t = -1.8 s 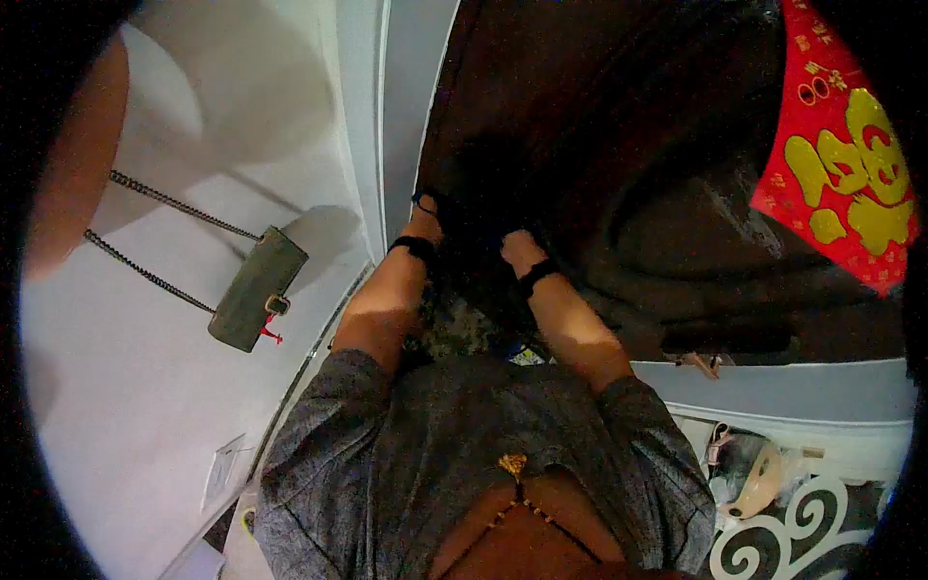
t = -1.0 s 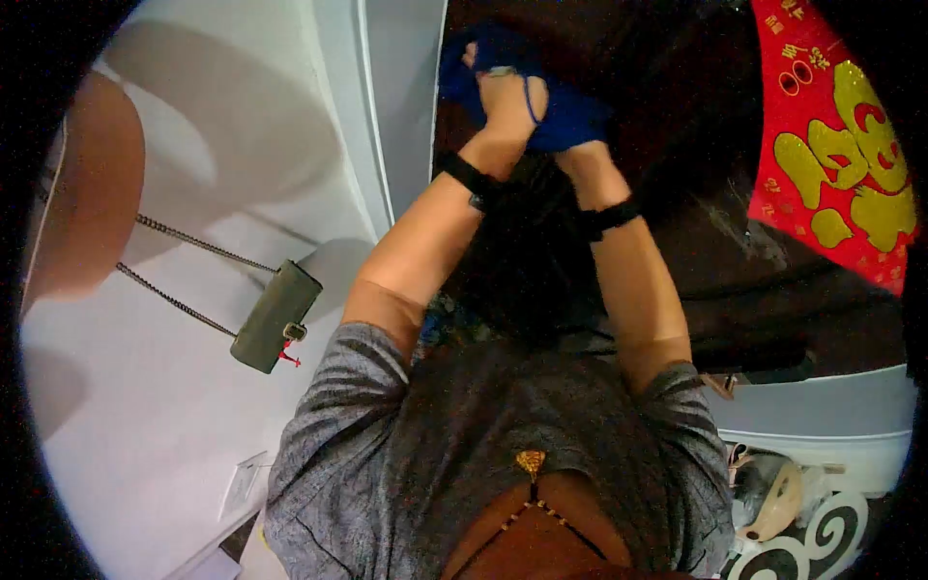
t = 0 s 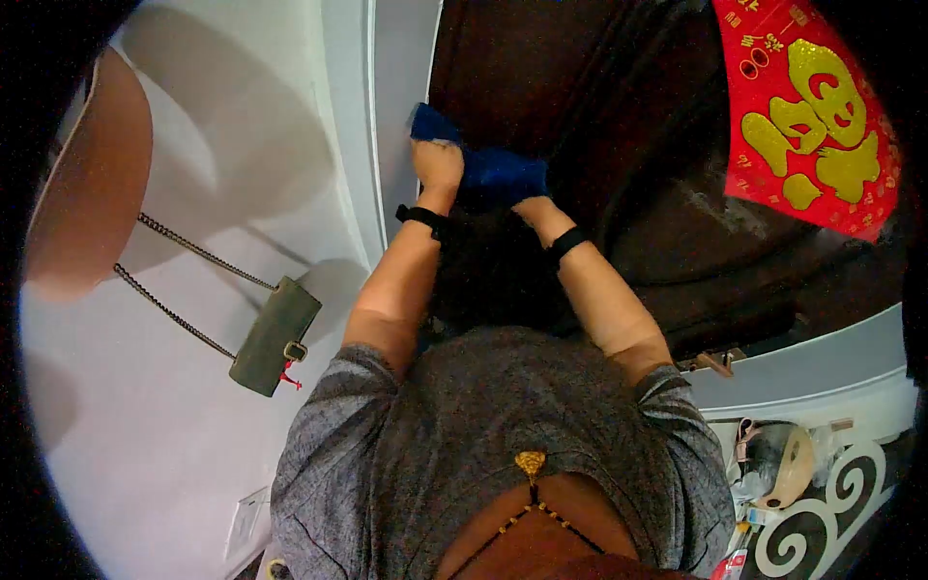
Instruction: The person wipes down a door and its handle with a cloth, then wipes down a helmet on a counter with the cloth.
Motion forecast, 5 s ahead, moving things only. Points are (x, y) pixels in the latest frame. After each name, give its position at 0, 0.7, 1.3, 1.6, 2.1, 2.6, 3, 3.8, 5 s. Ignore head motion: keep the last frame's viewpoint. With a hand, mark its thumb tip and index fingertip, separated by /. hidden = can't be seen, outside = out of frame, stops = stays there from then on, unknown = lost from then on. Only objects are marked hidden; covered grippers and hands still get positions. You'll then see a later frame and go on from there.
dark blue cloth: (481, 165) (478, 174) (475, 174) (471, 169) (470, 173) (489, 158) (550, 68) hidden hidden
left hand: (442, 141)/(428, 127) (441, 143)/(427, 118) (434, 127)/(435, 129) (433, 115)/(443, 124) (433, 119)/(443, 119) (441, 100)/(453, 102) (527, 82)/(518, 88) unknown
right hand: (476, 173)/(477, 166) (464, 178)/(468, 174) (462, 177)/(465, 175) (465, 175)/(468, 172) (469, 180)/(473, 169) (491, 161)/(493, 157) (562, 98)/(565, 88) unknown

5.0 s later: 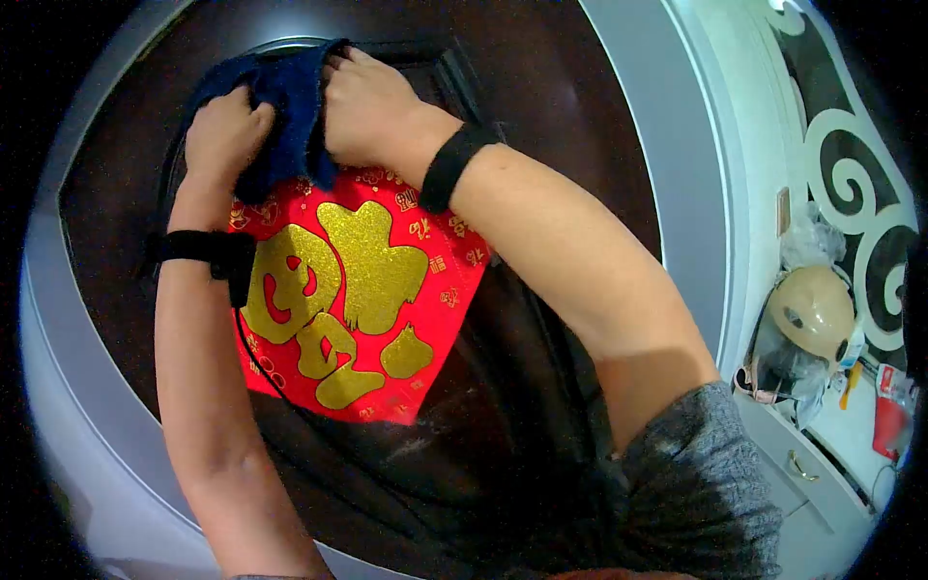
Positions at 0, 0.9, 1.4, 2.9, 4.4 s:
dark blue cloth: (287, 113) (514, 232) (538, 322) (367, 470) (558, 409)
left hand: (259, 101)/(241, 103) (473, 193)/(463, 185) (536, 342)/(537, 318) (369, 482)/(358, 455) (563, 426)/(566, 398)
right hand: (330, 124)/(328, 104) (501, 226)/(490, 193) (545, 359)/(535, 325) (379, 490)/(358, 474) (558, 426)/(555, 405)

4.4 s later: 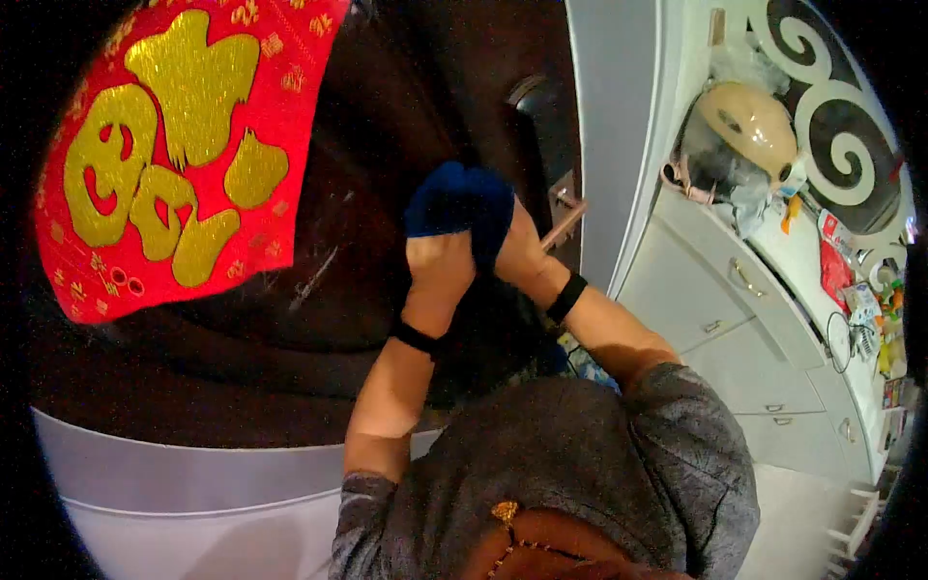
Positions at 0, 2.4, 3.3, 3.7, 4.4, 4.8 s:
dark blue cloth: (464, 203) (456, 171) (306, 396) (352, 414) (312, 387) (320, 406)
left hand: (474, 222)/(470, 188) (460, 191)/(454, 160) (324, 404)/(309, 393) (374, 390)/(364, 391) (351, 359)/(332, 359) (370, 385)/(359, 387)
right hand: (467, 223)/(459, 199) (488, 173)/(449, 169) (328, 405)/(315, 395) (347, 423)/(342, 423) (331, 415)/(314, 405) (343, 436)/(327, 425)

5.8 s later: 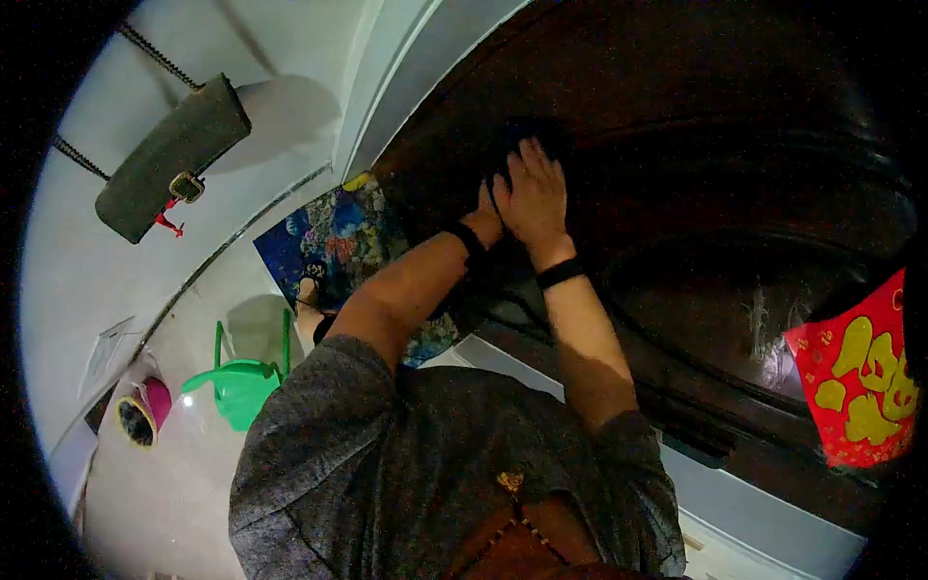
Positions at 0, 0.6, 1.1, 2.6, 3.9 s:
dark blue cloth: (515, 141) (453, 131) (443, 125) (548, 226) (407, 168)
left hand: (527, 191)/(528, 175) (484, 134)/(484, 122) (471, 123)/(471, 113) (569, 217)/(567, 196) (422, 194)/(417, 192)
right hand: (499, 174)/(514, 153) (475, 96)/(474, 106) (475, 96)/(474, 106) (538, 234)/(534, 219) (438, 286)/(428, 289)

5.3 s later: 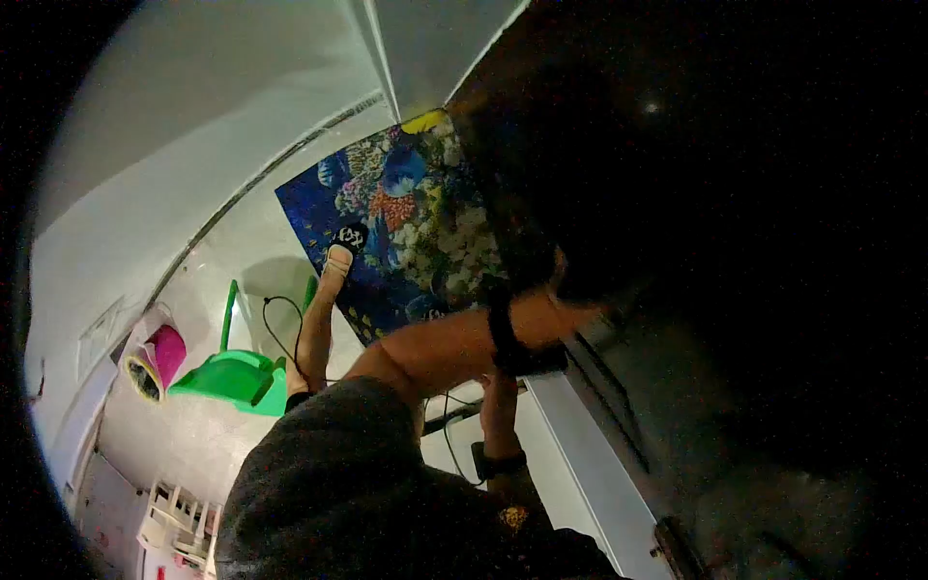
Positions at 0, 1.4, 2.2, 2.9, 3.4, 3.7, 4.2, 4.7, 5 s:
dark blue cloth: (597, 268) outside (713, 500) (750, 471) hidden hidden hidden hidden hidden
left hand: (532, 270)/(526, 266) outside (669, 527)/(691, 513) (711, 514)/(736, 502) unknown
right hand: (502, 365)/(496, 347) (685, 557)/(691, 513) (682, 507)/(707, 485) (724, 457)/(742, 449) outside outside outside unknown

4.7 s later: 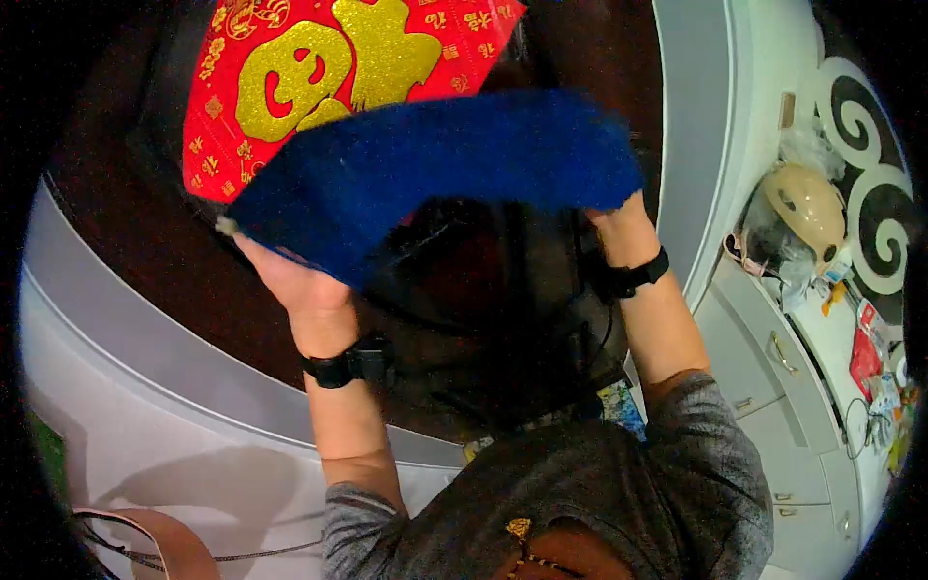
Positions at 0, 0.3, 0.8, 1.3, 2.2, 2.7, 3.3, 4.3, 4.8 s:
dark blue cloth: (435, 157) (517, 259) (593, 161) (615, 159) (618, 173) (618, 174) (628, 264) (640, 264) (641, 261)
left hand: (251, 215)/(291, 166) (331, 259)/(372, 225) (485, 166)/(512, 146) (627, 194)/(626, 174) (605, 242)/(602, 251) (585, 225)/(594, 219) (611, 270)/(601, 271) (613, 295)/(609, 288) (633, 278)/(628, 267)
right hand: (588, 148)/(569, 132) (582, 205)/(580, 194) (659, 157)/(667, 145) (610, 144)/(623, 137) (616, 151)/(620, 154) (649, 140)/(655, 135) (635, 248)/(638, 240) (633, 252)/(637, 254) (634, 251)/(637, 243)

